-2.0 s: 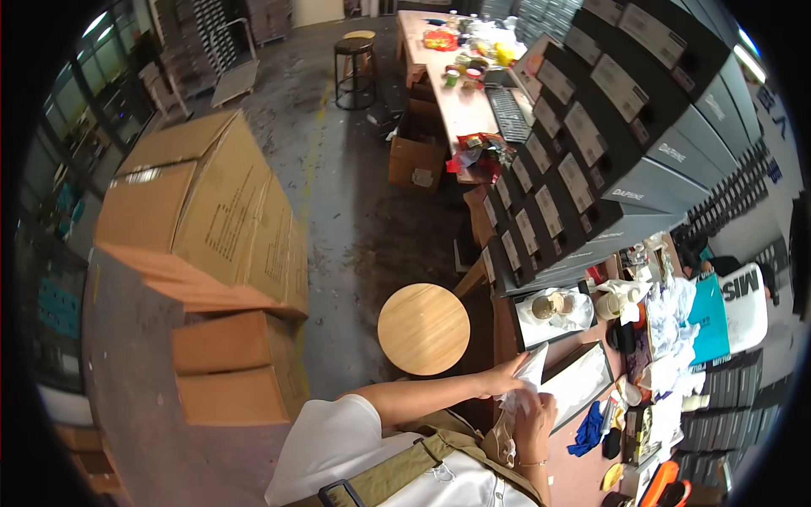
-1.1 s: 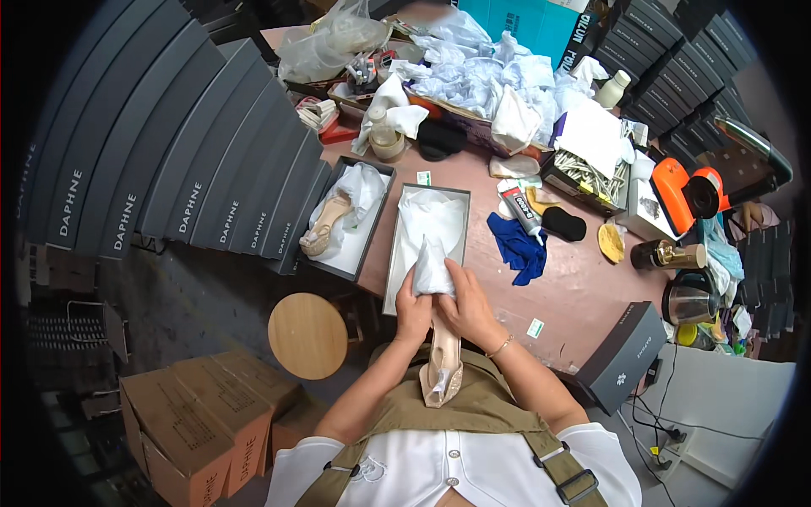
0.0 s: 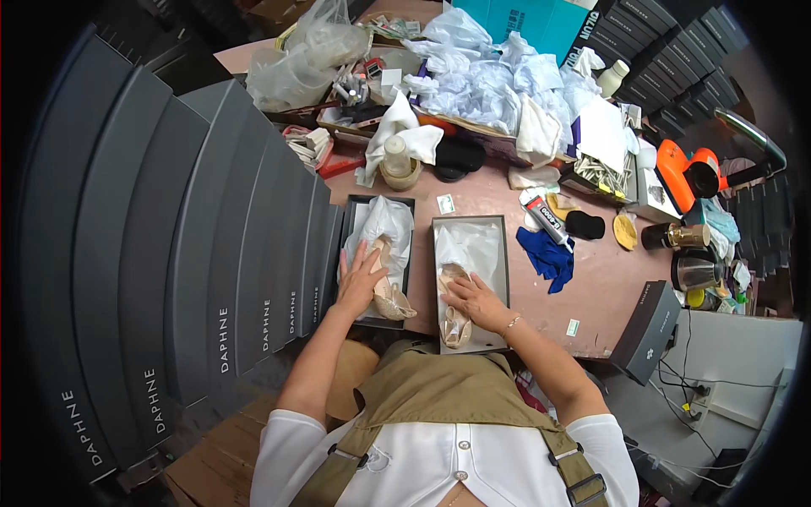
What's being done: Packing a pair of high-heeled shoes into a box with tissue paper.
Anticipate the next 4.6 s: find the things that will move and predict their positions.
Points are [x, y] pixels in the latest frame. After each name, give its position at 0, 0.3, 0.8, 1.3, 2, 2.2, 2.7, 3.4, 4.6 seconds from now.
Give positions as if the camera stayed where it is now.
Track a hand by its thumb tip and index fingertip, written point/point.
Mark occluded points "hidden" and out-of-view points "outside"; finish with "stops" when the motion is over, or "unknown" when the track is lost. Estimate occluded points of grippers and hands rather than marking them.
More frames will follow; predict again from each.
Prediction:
gold glitter high-heeled shoe: [455, 302] [503, 251] [517, 296] [538, 302] [538, 302] [538, 302] [538, 302] [515, 297] [532, 301]
gold glitter high-heeled shoe: [385, 281] [379, 237] [456, 296] [437, 299] [469, 294] [476, 308] [385, 267] [382, 236] [382, 236]
black oval sponge: [584, 226] [584, 226] [584, 226] [584, 226] [568, 236] [508, 282] [513, 308] [562, 332] [606, 211]
left hand: [371, 282]/[385, 270] [387, 270]/[386, 253] [466, 312]/[470, 296] [455, 303]/[454, 291] [488, 301]/[485, 294] [493, 318]/[492, 305] [399, 256]/[393, 250] [521, 284]/[531, 279] [527, 322]/[528, 311]
right hand: [461, 306]/[446, 295] [495, 289]/[489, 275] [510, 311]/[505, 314] [536, 277]/[539, 276] [573, 257]/[575, 224] [527, 300]/[511, 279] [521, 328]/[519, 304] [568, 336]/[566, 319] [576, 281]/[535, 264]

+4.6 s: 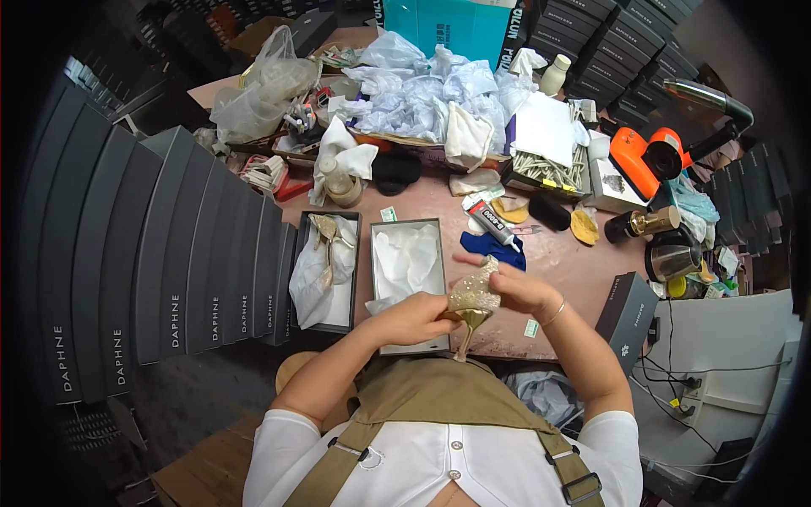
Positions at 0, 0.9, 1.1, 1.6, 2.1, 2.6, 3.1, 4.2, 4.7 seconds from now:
gold glitter high-heeled shoe: [464, 302] [420, 282] [425, 287] [440, 283] [440, 294] [488, 332] [472, 292] [531, 405] [521, 391]
white tissue shoe bag: [405, 260] [405, 260] [405, 260] [405, 260] [405, 260] [405, 260] [404, 288] [522, 325] [498, 376]
left hand: [454, 321]/[457, 311] [430, 267]/[434, 265] [425, 261]/[431, 260] [440, 261]/[448, 261] [456, 286]/[458, 286] [470, 344]/[483, 328] [400, 250]/[395, 245] [475, 368]/[470, 366] [474, 367]/[473, 347]
right hand: [491, 274]/[458, 264] [451, 318]/[455, 318] [495, 317]/[499, 320] [488, 336]/[487, 325] [484, 338]/[485, 333] [512, 357]/[492, 298] [478, 351]/[494, 307] [588, 442]/[540, 409] [571, 412]/[539, 397]

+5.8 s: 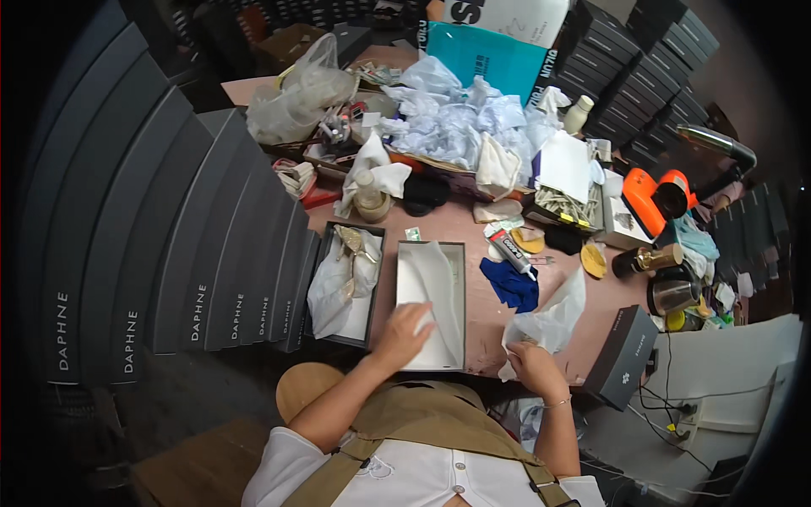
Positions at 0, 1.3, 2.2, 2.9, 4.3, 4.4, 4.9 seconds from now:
gold glitter high-heeled shoe: [351, 260] [419, 309] hidden hidden hidden hidden hidden
white tissue shoe bag: [336, 289] [369, 285] [505, 358] [453, 338] [423, 316] [430, 315] [415, 302]
left hand: [432, 325]/[429, 302] [356, 283]/[356, 278] [512, 438]/[528, 432] [415, 356]/[423, 334] [410, 313]/[413, 313] [425, 304]/[429, 299] [523, 352]/[531, 327]
right hand: [512, 358]/[512, 348] [466, 301]/[434, 304] [497, 395]/[497, 368] [435, 378]/[444, 349] [551, 336]/[550, 332] [572, 330]/[571, 325] [533, 411]/[521, 401]

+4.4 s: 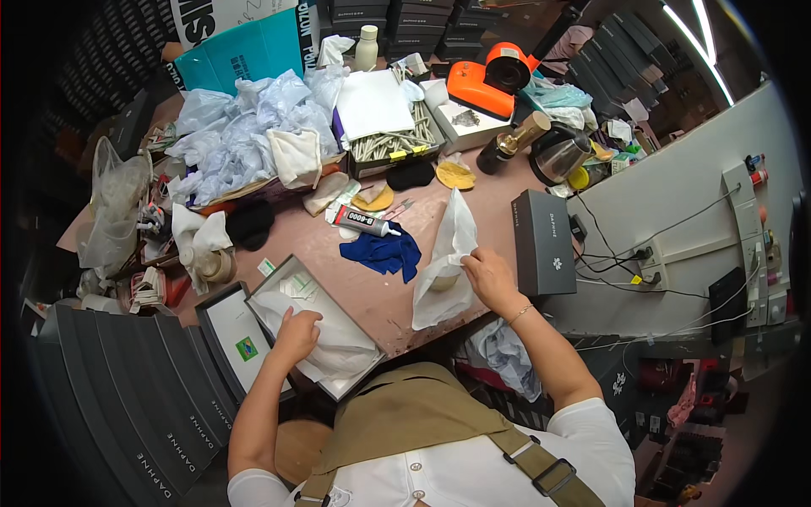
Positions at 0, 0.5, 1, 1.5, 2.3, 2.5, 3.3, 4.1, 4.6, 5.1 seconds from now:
white tissue shoe bag: [446, 264] [430, 286] [346, 290] [300, 297] [309, 327] hidden hidden hidden hidden hidden
white tissue shoe bag: [323, 332] [302, 330] [302, 330] hidden hidden hidden hidden hidden hidden hidden
gray shoebox base with white interior: [317, 327] [317, 327] [317, 327] [317, 327] [317, 327] [317, 327] [555, 251] hidden hidden hidden
gray DAPHNE shoebox lid: [243, 345] [243, 345] [243, 345] [243, 345] [247, 343] [327, 318] [566, 245] hidden hidden hidden
left hand: [317, 322]/[319, 313] [426, 318]/[422, 287] [313, 282]/[323, 267] [310, 317]/[304, 309] [291, 400]/[292, 388] [320, 377]/[295, 358] [534, 286]/[510, 256] [494, 271]/[480, 258] [340, 382]/[324, 366] [248, 492]/[229, 428]
right hand: [469, 263]/[466, 258] [464, 378]/[446, 375] [352, 292]/[343, 277] [324, 321]/[314, 296] [346, 320]/[342, 294] [354, 319]/[360, 307] [579, 271]/[570, 258] [550, 214]/[554, 176] unknown

